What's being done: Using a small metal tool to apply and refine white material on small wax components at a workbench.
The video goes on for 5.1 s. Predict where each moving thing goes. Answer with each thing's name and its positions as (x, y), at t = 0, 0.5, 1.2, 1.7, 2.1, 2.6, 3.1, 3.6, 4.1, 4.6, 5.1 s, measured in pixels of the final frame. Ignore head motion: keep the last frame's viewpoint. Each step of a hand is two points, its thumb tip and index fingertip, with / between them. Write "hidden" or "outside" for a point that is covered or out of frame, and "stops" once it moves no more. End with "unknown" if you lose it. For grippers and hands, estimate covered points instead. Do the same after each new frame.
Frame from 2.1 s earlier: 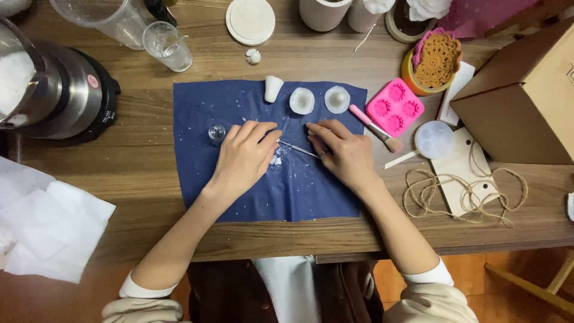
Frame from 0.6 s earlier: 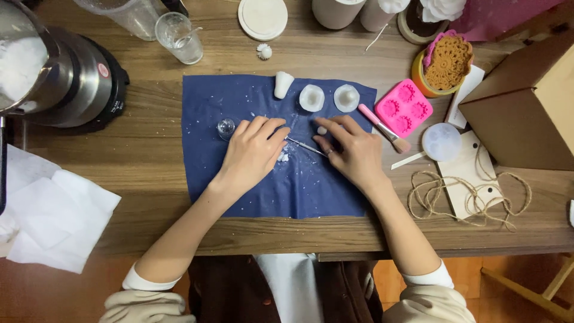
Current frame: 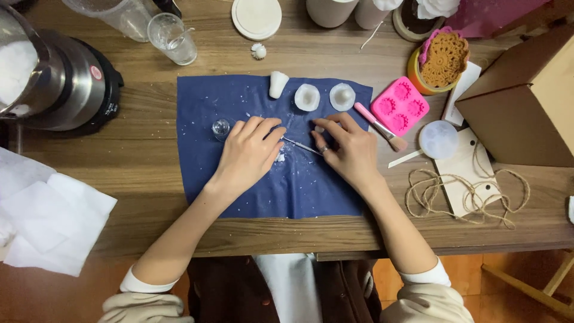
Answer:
thin metal sculpting tool: (308, 148) (308, 148) (308, 148) (299, 146) (311, 143) (310, 145) (316, 144) (320, 149) (327, 150) stops
small white wax scrap: hidden hidden hidden hidden (288, 134) (285, 139) (284, 138) (283, 136) (285, 140) (284, 146) hidden
left hand: (280, 141)/(283, 132) (280, 141)/(283, 132) (277, 138)/(280, 133) (279, 138)/(279, 138) (287, 143)/(279, 120) (289, 144)/(293, 134) (285, 139)/(293, 132) (280, 136)/(293, 127) (290, 145)/(298, 134) (284, 140)/(303, 135) (293, 150)/(300, 139)
right hand: (315, 135)/(315, 125) (318, 134)/(315, 122) (315, 132)/(320, 116) (310, 150)/(312, 150) (315, 143)/(321, 143) (320, 145)/(321, 143) (323, 145)/(327, 146) (327, 149)/(328, 147) (333, 150)/(334, 148) stops

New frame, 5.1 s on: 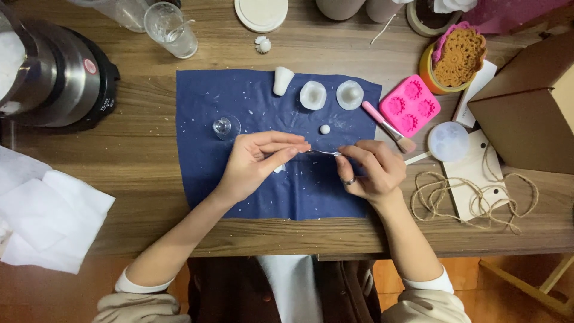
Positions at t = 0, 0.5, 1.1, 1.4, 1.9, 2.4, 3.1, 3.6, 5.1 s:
thin metal sculpting tool: (334, 153) (329, 140) (327, 140) (325, 142) (324, 142) (324, 143) (332, 141) (341, 138) (313, 163)
white hollow wax cone: (283, 80) (283, 80) (283, 80) (283, 80) (283, 80) (283, 80) (283, 80) (283, 80) (269, 166)
left hand: (298, 153)/(305, 141) (284, 135)/(295, 108) (281, 133)/(291, 105) (280, 133)/(290, 105) (278, 134)/(288, 106) (276, 132)/(287, 107) (292, 143)/(297, 149) (285, 131)/(301, 119) (297, 152)/(270, 169)
right hand: (340, 154)/(343, 150) (336, 140)/(336, 138) (336, 141)/(334, 140) (336, 142)/(332, 141) (334, 141)/(332, 141) (332, 142)/(331, 140) (339, 142)/(340, 141) (347, 137)/(349, 136) (322, 161)/(323, 160)

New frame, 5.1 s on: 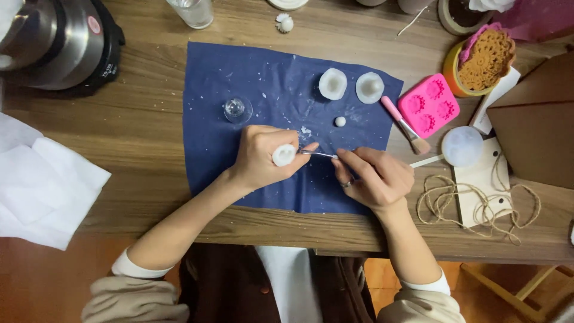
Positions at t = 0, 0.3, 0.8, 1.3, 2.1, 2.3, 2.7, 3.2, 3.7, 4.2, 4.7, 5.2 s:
thin metal sculpting tool: (329, 156) (329, 156) (327, 156) (327, 149) (325, 153) (327, 152) (324, 155) (318, 158) (316, 159) (314, 160) (327, 152) (318, 156)
white hollow wax cone: (283, 155) (288, 150) (290, 149) (295, 145) (297, 147) (297, 148) (295, 150) stops
left hand: (313, 143)/(284, 159) (317, 142)/(292, 152) (314, 142)/(290, 153) (312, 138)/(297, 144) (316, 142)/(299, 149) (317, 142)/(300, 150) (316, 144)/(297, 152) (315, 144)/(292, 154) (312, 145)/(292, 157) (313, 142)/(291, 157) (315, 145)/(299, 152) (314, 145)/(293, 151)
right hand: (340, 155)/(340, 154) (346, 151)/(340, 154) (347, 163)/(338, 153) (341, 149)/(336, 148) (340, 153)/(334, 152) (342, 154)/(336, 151) (339, 156)/(332, 153) (339, 167)/(329, 156) (337, 170)/(324, 157) (336, 169)/(321, 159) (339, 154)/(334, 149) (331, 161)/(326, 155)

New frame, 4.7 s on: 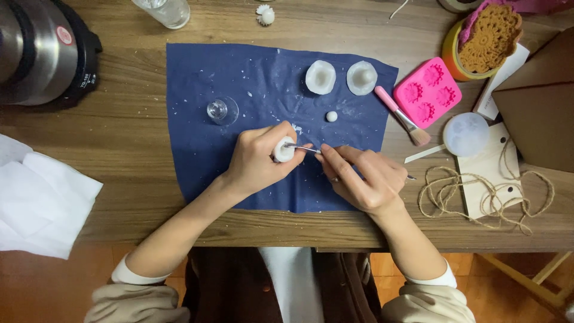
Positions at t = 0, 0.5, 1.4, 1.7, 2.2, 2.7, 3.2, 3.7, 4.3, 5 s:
thin metal sculpting tool: (315, 151) (306, 155) (317, 155) (317, 157) (326, 156) (318, 153) stops
white hollow wax cone: (283, 150) (282, 154) (272, 148) (273, 150) (254, 133) stops
rounded white wax lump: hidden hidden (292, 153) (292, 158) (304, 148) (295, 145) (294, 143) stops
left hand: (304, 143)/(288, 152) (304, 142)/(282, 151) (298, 130)/(275, 145) (300, 140)/(278, 150) (292, 123)/(272, 138) (291, 128)/(287, 125) (288, 128)/(296, 115) stops
right hand: (328, 152)/(323, 147) (320, 160)/(315, 154) (324, 157)/(324, 154) (324, 155)/(324, 153) (336, 158)/(334, 156) (326, 153)/(326, 152) (325, 152)/(326, 147) stops

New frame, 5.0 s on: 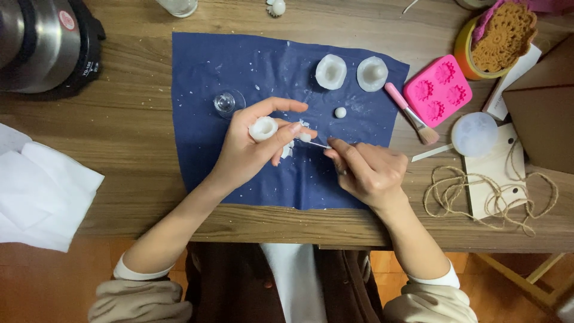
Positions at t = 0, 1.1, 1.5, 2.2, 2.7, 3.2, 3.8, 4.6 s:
thin metal sculpting tool: (326, 147) (327, 148) (328, 146) (327, 145) (326, 146) (324, 146) (321, 146) (357, 133)
left hand: (301, 128)/(309, 112) (300, 132)/(311, 110) (297, 132)/(307, 107) (303, 142)/(308, 103) (304, 141)/(308, 104) (305, 138)/(309, 103) (304, 135)/(308, 101) (306, 141)/(312, 127)
right hand: (335, 149)/(334, 145) (334, 148)/(336, 150) (336, 147)/(334, 149) (336, 146)/(333, 147) (335, 147)/(331, 150) (333, 146)/(330, 151) (331, 147)/(329, 150) (351, 133)/(354, 133)

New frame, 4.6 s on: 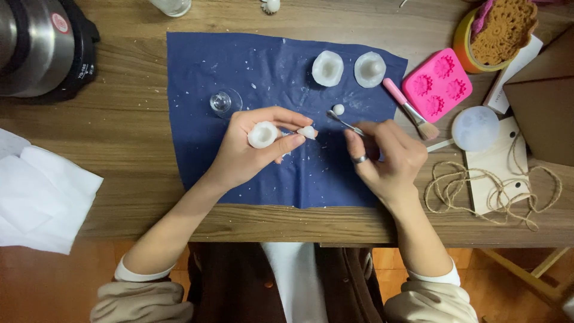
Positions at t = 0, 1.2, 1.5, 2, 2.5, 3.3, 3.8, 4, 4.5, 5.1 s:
thin metal sculpting tool: (354, 129) (348, 142) (347, 140) (337, 143) (316, 150) (289, 157) (289, 156) (292, 157) (292, 162) (335, 140)
white hollow wax cone: (262, 135) (269, 143) (277, 143) (277, 141) (278, 149) (275, 147) (271, 153) (270, 152) (268, 153) (250, 141)
rounded white wax lump: (308, 132) (302, 139) (292, 135) (293, 130) hidden hidden hidden hidden hidden hidden
left hand: (303, 139)/(309, 125) (314, 146)/(311, 132) (298, 140)/(303, 130) (303, 137)/(309, 125) (304, 144)/(289, 151) (298, 144)/(277, 151) (296, 138)/(273, 149) (296, 133)/(271, 148) (293, 128)/(269, 147) (287, 120)/(259, 143)
right hand: (349, 130)/(351, 130) (346, 140)/(348, 139) (346, 139)/(349, 138) (339, 142)/(340, 139) (350, 150)/(324, 145) (324, 166)/(308, 158) (329, 167)/(308, 153) (331, 172)/(307, 154) (331, 173)/(305, 156) (335, 141)/(341, 140)

